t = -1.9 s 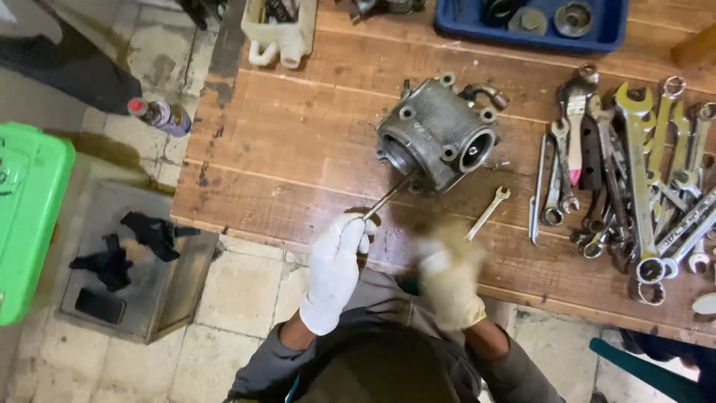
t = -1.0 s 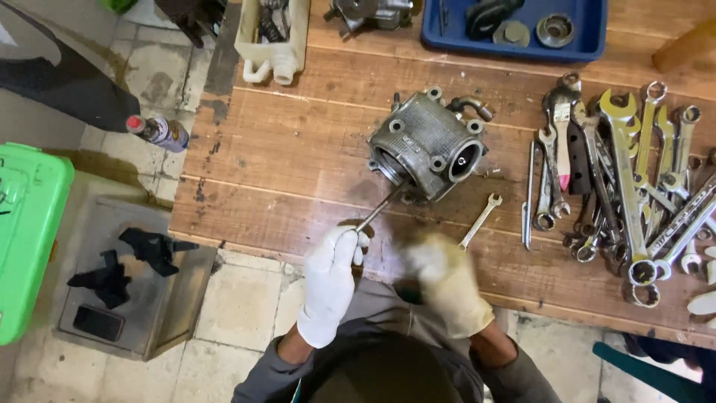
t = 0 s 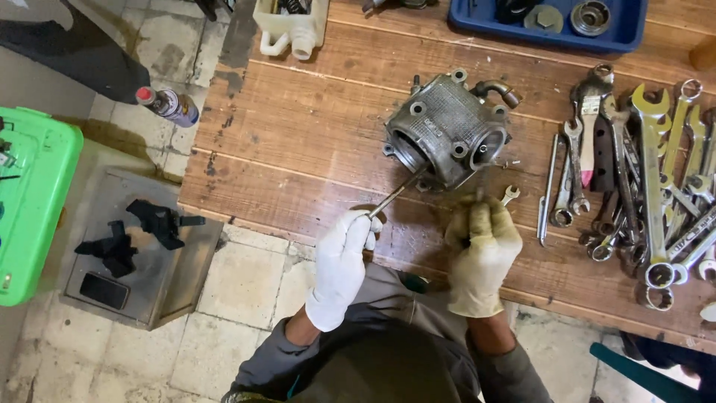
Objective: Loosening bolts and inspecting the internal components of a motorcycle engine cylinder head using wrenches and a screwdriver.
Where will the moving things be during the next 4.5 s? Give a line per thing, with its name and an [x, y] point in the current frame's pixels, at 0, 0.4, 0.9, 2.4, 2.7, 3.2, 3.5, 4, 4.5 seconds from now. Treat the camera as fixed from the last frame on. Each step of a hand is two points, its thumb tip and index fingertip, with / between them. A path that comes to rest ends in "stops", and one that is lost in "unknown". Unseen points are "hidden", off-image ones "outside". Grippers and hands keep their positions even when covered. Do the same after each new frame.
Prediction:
grey metal cylinder head: [445, 131] [445, 131] [445, 131] [436, 137] [437, 139] [449, 144] [448, 140] [447, 134] [424, 135]
long thin metal rod tool: [388, 200] [386, 199] [385, 199] [377, 207] [413, 219] [448, 222] [455, 217] [462, 201] [386, 206]
dark combination wrench: [480, 197] [369, 215] [368, 220] [463, 155] [495, 137] [522, 130] [527, 118] [535, 108] [484, 145]
left hand: [365, 217]/[379, 228] [363, 218]/[374, 236] [359, 219]/[373, 234] [363, 226]/[369, 233] [407, 241]/[405, 250] [450, 246]/[442, 256] [461, 235]/[451, 246] [475, 218]/[455, 233] [376, 225]/[377, 236]
right hand: [480, 203]/[468, 207] [398, 250]/[401, 231] [407, 254]/[415, 261] [425, 190]/[465, 176] [445, 184]/[481, 173] [459, 173]/[495, 158] [460, 166]/[500, 136] [461, 160]/[495, 142] [432, 182]/[460, 177]

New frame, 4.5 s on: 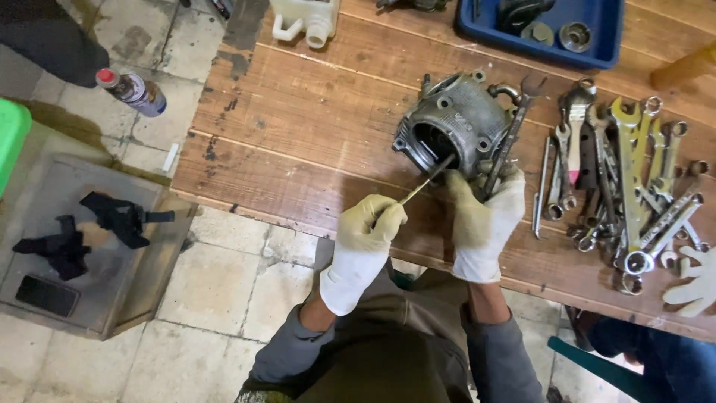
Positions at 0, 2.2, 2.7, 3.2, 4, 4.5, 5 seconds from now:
long thin metal rod tool: [414, 193] [400, 197] [396, 198] stops
dark combination wrench: [509, 137] hidden hidden hidden [468, 188] hidden hidden
left hand: [403, 211]/[404, 221] [377, 214]/[390, 218] [370, 215]/[379, 215] [368, 216]/[383, 219] [365, 220]/[382, 222] [362, 220]/[376, 219] [364, 214]/[380, 234]
right hand: [456, 171]/[482, 167] [433, 234]/[430, 236] [426, 238]/[420, 243] [422, 241]/[420, 247] [456, 222]/[465, 244] [415, 241]/[414, 237] [421, 234]/[418, 232]

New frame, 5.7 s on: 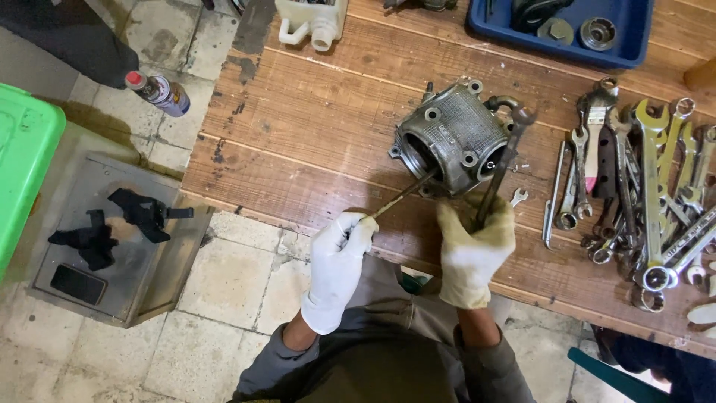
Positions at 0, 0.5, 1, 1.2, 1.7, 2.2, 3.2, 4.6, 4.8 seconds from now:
long thin metal rod tool: [388, 206] [411, 215] [423, 226] [436, 228] [474, 215] [457, 215] [410, 214] [395, 219] [389, 226]
dark combination wrench: [501, 168] [521, 140] [527, 144] [530, 143] [531, 140] [527, 143] [426, 205] hidden [551, 203]
left hand: [371, 223]/[376, 231] [400, 233]/[397, 237] [422, 244]/[412, 255] [437, 248]/[424, 257] [486, 243]/[459, 248] [463, 241]/[445, 247] [388, 227]/[399, 242] [362, 246]/[374, 254] [351, 256]/[364, 266]
right hand: [438, 201]/[469, 196] [456, 180]/[492, 179] [458, 180]/[496, 180] [460, 177]/[501, 177] [463, 166]/[500, 171] [464, 170]/[496, 171] [447, 235]/[444, 241] [486, 249]/[480, 244] [547, 248]/[542, 239]

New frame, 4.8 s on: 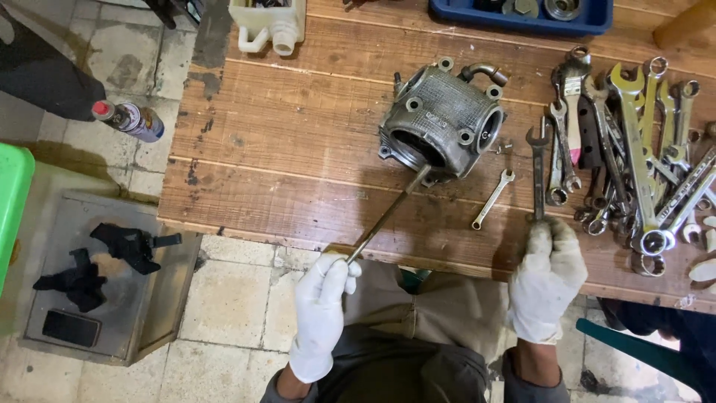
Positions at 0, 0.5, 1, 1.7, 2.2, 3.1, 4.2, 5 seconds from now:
long thin metal rod tool: [377, 227] [390, 233] [432, 236] [460, 238] [496, 226] [467, 242] [458, 234] [502, 230]
dark combination wrench: [538, 181] [519, 176] [527, 189] stops
short steel rocker shaft: [420, 178] [436, 184] [480, 186] [508, 193] [513, 182] [446, 190] [433, 178] [483, 170]
left hand: [343, 264]/[357, 272] [354, 270]/[368, 274] [396, 270]/[410, 271] [432, 271]/[428, 261] [423, 250]/[428, 219] [465, 212]/[471, 206] [463, 204]/[465, 195] [535, 196]/[540, 184]
right hand: [540, 228]/[535, 219] [521, 206]/[538, 198] [467, 246]/[452, 224] [445, 248]/[448, 218] [476, 259]/[466, 222] [479, 286]/[449, 259] [464, 271]/[466, 264] [515, 257]/[480, 250]

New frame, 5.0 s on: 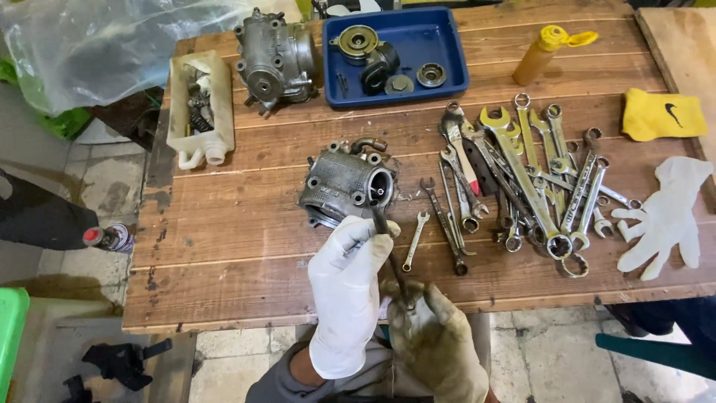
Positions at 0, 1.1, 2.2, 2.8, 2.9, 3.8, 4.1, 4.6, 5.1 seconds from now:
long thin metal rod tool: [395, 269] [411, 248] [427, 228] [411, 246] [416, 241] [423, 241] [420, 239] [416, 238] [425, 235]
short steel rocker shaft: [379, 221] [390, 195] [433, 76] [435, 61] stops
left hand: [388, 238]/[388, 228] [405, 215]/[409, 204] [432, 101]/[425, 108] [437, 38]/[421, 29] [436, 35]/[418, 33] [334, 172]/[349, 143] [331, 172]/[344, 150] [309, 188]/[319, 151] [320, 220]/[312, 152]
right hand: [428, 289]/[402, 289] [430, 282]/[415, 273] [435, 267]/[442, 247] [434, 280]/[442, 258] [439, 274]/[448, 251] [445, 271]/[445, 253] [444, 269]/[446, 255] [443, 268]/[445, 253] [450, 264]/[455, 246]

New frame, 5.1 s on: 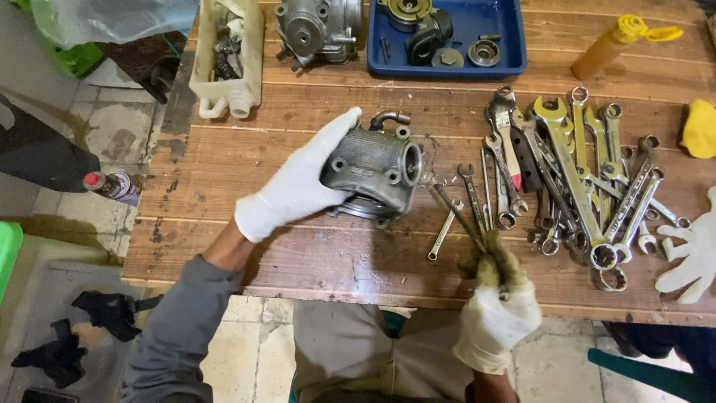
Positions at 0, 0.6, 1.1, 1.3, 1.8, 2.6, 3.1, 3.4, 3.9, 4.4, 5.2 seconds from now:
grey metal cylinder head: [373, 171] [354, 171] [350, 173] [350, 173] [349, 171] [379, 160] [403, 152] [407, 145] [387, 163] [395, 177] [397, 182]
long thin metal rod tool: [462, 224] [452, 172] [462, 191] stops
left hand: [354, 191]/[357, 113] [328, 199]/[357, 104] [328, 202]/[353, 106] [328, 201]/[351, 106] [331, 203]/[352, 107] [354, 165]/[372, 94] [389, 138]/[385, 80] [396, 127]/[390, 75] [354, 152]/[364, 90] [368, 206]/[350, 127] [370, 189]/[354, 139]
right hand: [486, 258]/[496, 239] [434, 208]/[445, 188] [383, 191]/[395, 175] [382, 193]/[399, 174] [383, 191]/[399, 169] [408, 158]/[428, 135] [418, 138]/[436, 122] [421, 135]/[438, 124] [419, 154]/[435, 139] [426, 157]/[428, 136] [389, 221]/[406, 218]

